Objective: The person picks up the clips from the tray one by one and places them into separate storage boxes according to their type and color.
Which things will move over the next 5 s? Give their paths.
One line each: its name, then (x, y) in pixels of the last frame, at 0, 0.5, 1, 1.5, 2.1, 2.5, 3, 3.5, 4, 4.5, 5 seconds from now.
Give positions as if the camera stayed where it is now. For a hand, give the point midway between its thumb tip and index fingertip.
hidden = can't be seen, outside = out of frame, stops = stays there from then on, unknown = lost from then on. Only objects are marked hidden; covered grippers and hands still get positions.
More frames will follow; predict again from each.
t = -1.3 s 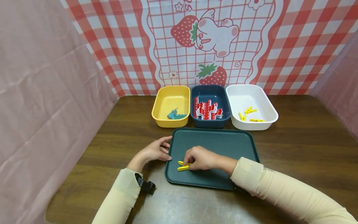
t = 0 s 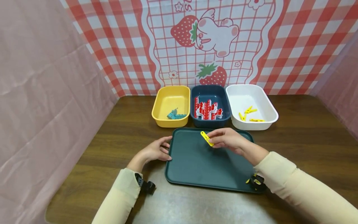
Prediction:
yellow clothespin: (207, 138) (223, 134) (238, 128) (257, 116) (260, 110) (244, 115) stops
right hand: (211, 137) (226, 133) (241, 127) (260, 116) (265, 111) (265, 106) (262, 112) (259, 124) (256, 136) (253, 149) (252, 165)

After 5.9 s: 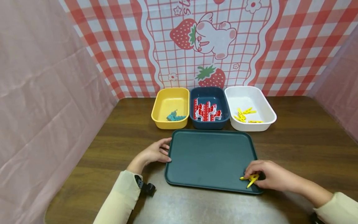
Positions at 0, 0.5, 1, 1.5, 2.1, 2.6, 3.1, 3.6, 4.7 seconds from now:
yellow clothespin: (251, 179) (245, 176) (243, 168) (243, 155) (247, 139) (248, 131) (251, 120) (253, 113) (241, 115)
right hand: (251, 180) (248, 177) (243, 167) (244, 152) (249, 137) (250, 127) (254, 118) (256, 112) (257, 105)

